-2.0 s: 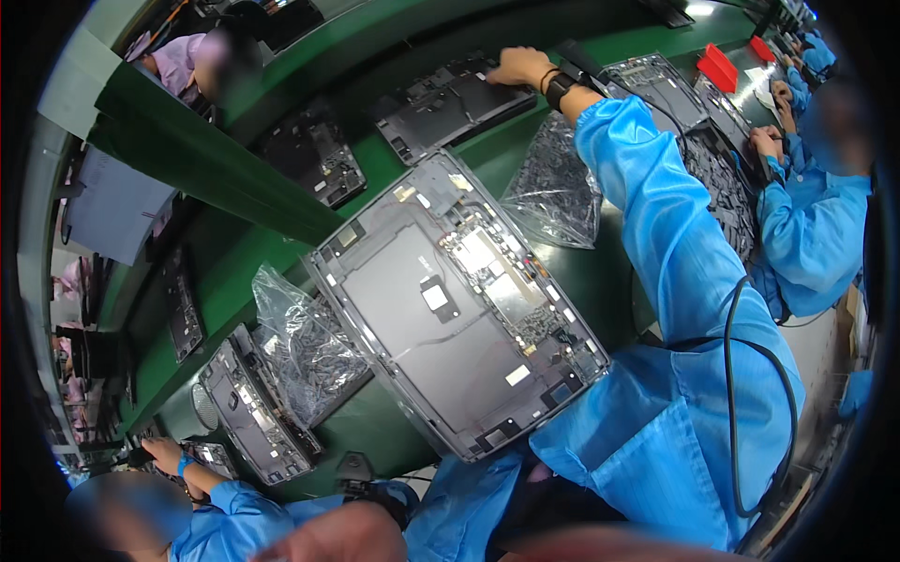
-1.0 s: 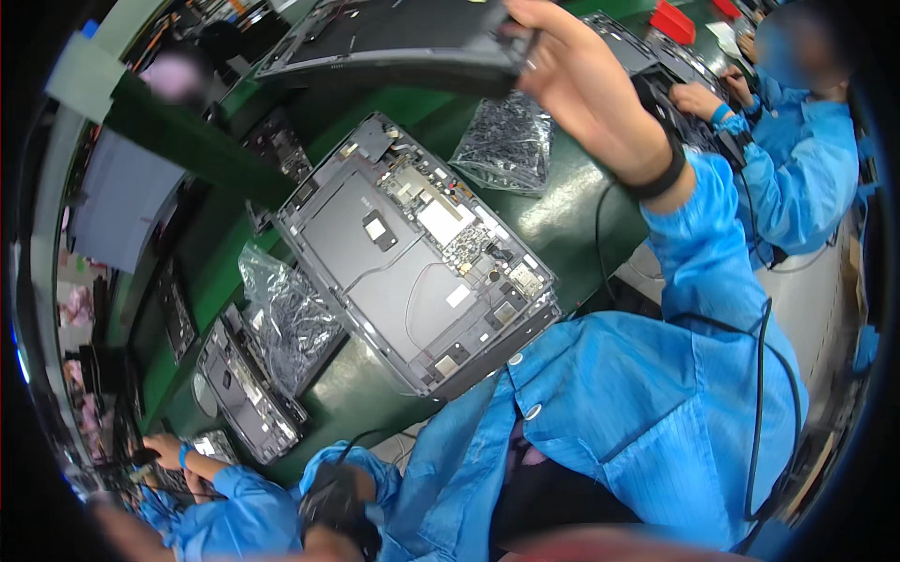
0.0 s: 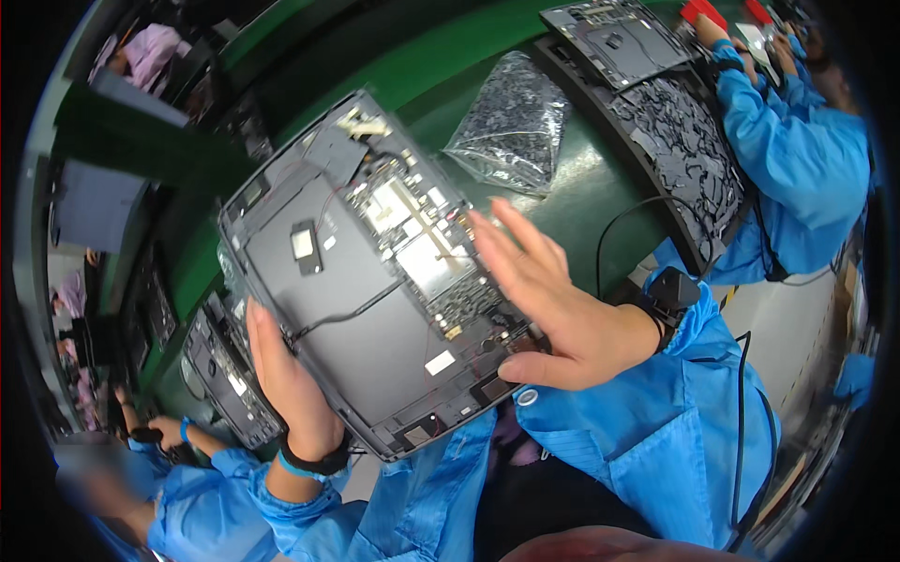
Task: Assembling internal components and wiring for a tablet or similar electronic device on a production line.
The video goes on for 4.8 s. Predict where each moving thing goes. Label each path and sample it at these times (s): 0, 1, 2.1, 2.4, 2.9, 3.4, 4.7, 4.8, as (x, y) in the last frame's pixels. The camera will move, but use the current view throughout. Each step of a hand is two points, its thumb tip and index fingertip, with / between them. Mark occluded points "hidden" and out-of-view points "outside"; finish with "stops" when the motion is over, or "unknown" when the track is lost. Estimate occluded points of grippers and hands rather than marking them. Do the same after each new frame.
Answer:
open gray tablet chassis: (382, 274) (398, 279) (406, 278) stops
small black plastic strip: hidden hidden hidden (265, 314) (271, 298) (252, 281) hidden hidden
left hand: (259, 312)/(272, 279) (289, 318)/(286, 310) (299, 300)/(291, 287) (260, 320)/(257, 308) (267, 315)/(252, 282) (235, 298)/(220, 250) (307, 133)/(304, 124) (307, 133)/(304, 124)
right hand: (504, 370)/(486, 230) (476, 162)/(469, 152) (357, 103)/(354, 89) (358, 114)/(349, 94) (353, 128)/(345, 107) (264, 282)/(254, 267) (342, 104)/(328, 97) (339, 102)/(325, 94)

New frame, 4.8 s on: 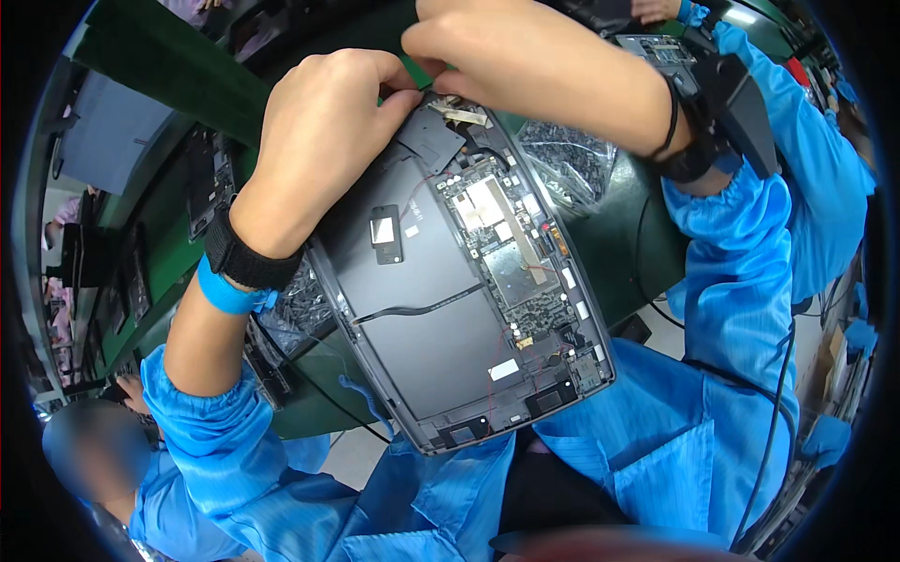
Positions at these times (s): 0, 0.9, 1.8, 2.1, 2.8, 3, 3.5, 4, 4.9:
open gray tablet chassis: (453, 274) (453, 274) (453, 274) (453, 274) (453, 274) (452, 274) (440, 269) (461, 236) (384, 54)
gray plastic cover plate: (430, 139) (430, 139) (450, 112) (450, 109) (460, 134) (460, 134) (460, 134) hidden hidden
left hand: (404, 98)/(400, 88) (403, 102)/(396, 97) (396, 114)/(399, 94) (411, 106)/(388, 112) (317, 234)/(278, 144) (354, 369)/(309, 304) (378, 419)/(321, 349) (400, 403)/(322, 300) (397, 323)/(329, 263)
right hand: (446, 75)/(434, 62) (455, 86)/(446, 80) (515, 156)/(514, 138) (509, 159)/(513, 153) (583, 153)/(551, 92) (583, 295)/(562, 217) (596, 326)/(563, 230) (637, 165)/(581, 83) (419, 21)/(417, 5)

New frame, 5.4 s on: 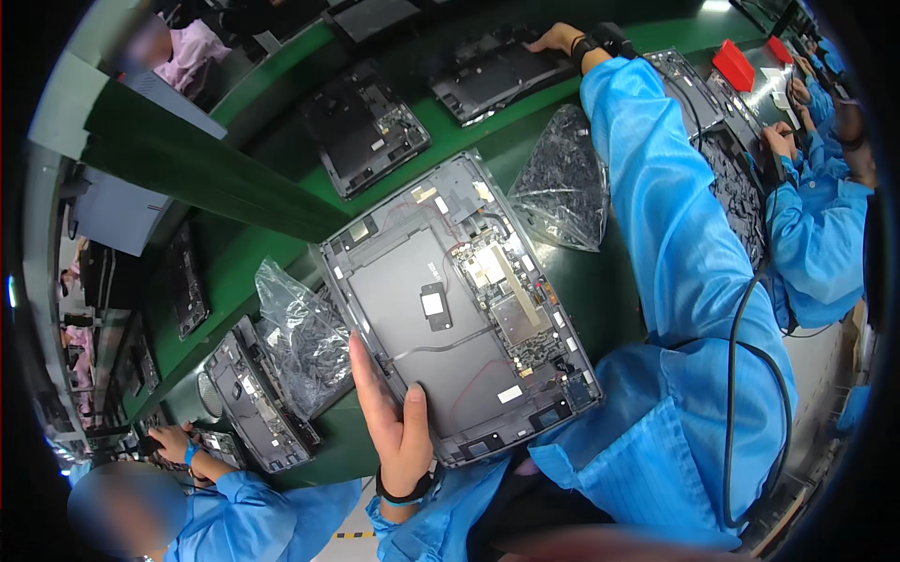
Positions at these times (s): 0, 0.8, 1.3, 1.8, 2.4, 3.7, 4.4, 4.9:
open gray tablet chassis: (499, 77) (494, 165) (524, 412) (460, 348) (472, 325) stops
small black plastic strip: hidden hidden hidden hidden hidden hidden (376, 356) (395, 356)
left hand: (417, 391)/(351, 340) (390, 203)/(386, 194) (366, 364)/(387, 325) (411, 408)/(362, 360) (347, 361)/(344, 353) (259, 365)/(254, 358) (367, 371)/(364, 348) (387, 369)/(381, 353)
right hand: (521, 53)/(539, 38) (615, 13)/(597, 20) (665, 305)/(585, 241) (583, 424)/(578, 311) (492, 227)/(456, 210) (538, 210)/(538, 205) (474, 148)/(470, 136) (469, 180)/(454, 163)

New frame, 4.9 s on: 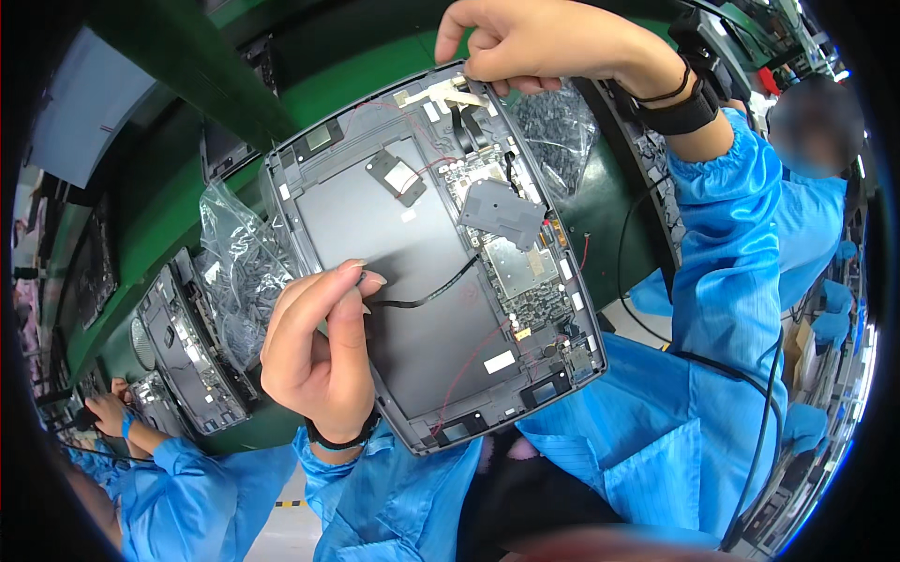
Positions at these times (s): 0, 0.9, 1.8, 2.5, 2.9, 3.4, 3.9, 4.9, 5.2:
right hand: (472, 78)/(452, 67) (468, 85)/(456, 85) (463, 80)/(471, 94) (465, 86)/(467, 105) (469, 83)/(473, 103) (462, 93)/(480, 105) (458, 96)/(460, 87) (471, 97)/(466, 88) (455, 97)/(449, 84)

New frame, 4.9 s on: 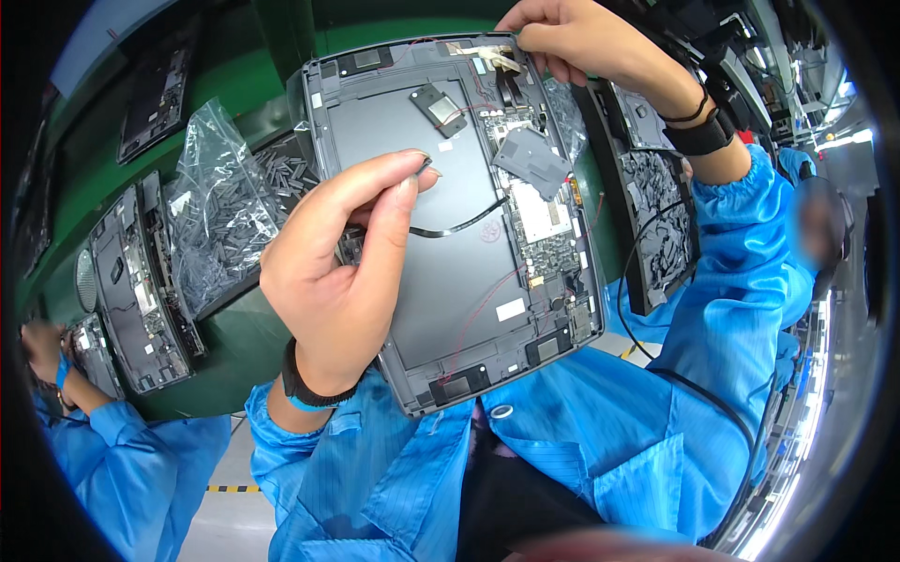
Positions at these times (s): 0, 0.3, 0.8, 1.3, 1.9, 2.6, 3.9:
small black plastic strip: (423, 164) (418, 166) (567, 37) hidden hidden hidden hidden
gray plastic cover plate: (532, 162) (532, 162) (532, 162) (532, 162) (532, 162) (532, 162) (534, 27)
left hand: (401, 188)/(400, 151) (398, 190)/(395, 143) (562, 54)/outside outside (484, 1)/outside outside (498, 3)/outside
right hand: (525, 49)/(512, 46) (518, 41)/(507, 33) (610, 75)/(549, 24) outside (522, 9)/outside (523, 6)/outside (576, 81)/(569, 48)

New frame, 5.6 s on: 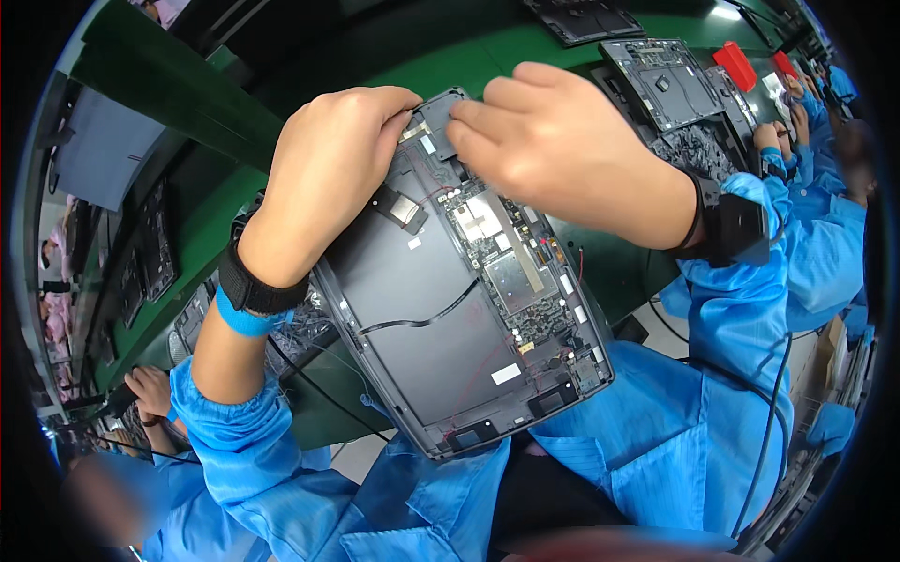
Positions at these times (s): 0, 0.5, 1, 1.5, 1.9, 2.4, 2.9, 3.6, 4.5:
open gray tablet chassis: (457, 281) (457, 281) (457, 281) (463, 293) (464, 298) (458, 326) (472, 331) (369, 67) (342, 69)
open gray tablet chassis: (584, 18) (584, 18) (584, 18) (584, 18) (584, 18) (584, 18) (584, 18) (584, 18) (498, 31)
gray plastic cover plate: (443, 121) (442, 129) (461, 151) (461, 151) (461, 151) (461, 151) (461, 151) hidden hidden
left hand: (405, 115)/(409, 106) (392, 133)/(407, 110) (350, 157)/(355, 103) (390, 387)/(357, 334) (386, 373)/(350, 324) (379, 379)/(355, 324) (402, 434)/(350, 334) (361, 337)/(330, 305) (356, 333)/(314, 301)
right hand: (506, 158)/(472, 124) (493, 174)/(474, 149) (535, 151)/(498, 104) (515, 133)/(507, 83) (456, 150)/(431, 107) (573, 319)/(546, 249) (630, 278)/(575, 194) (407, 44)/(403, 33) (539, 25)/(556, 21)

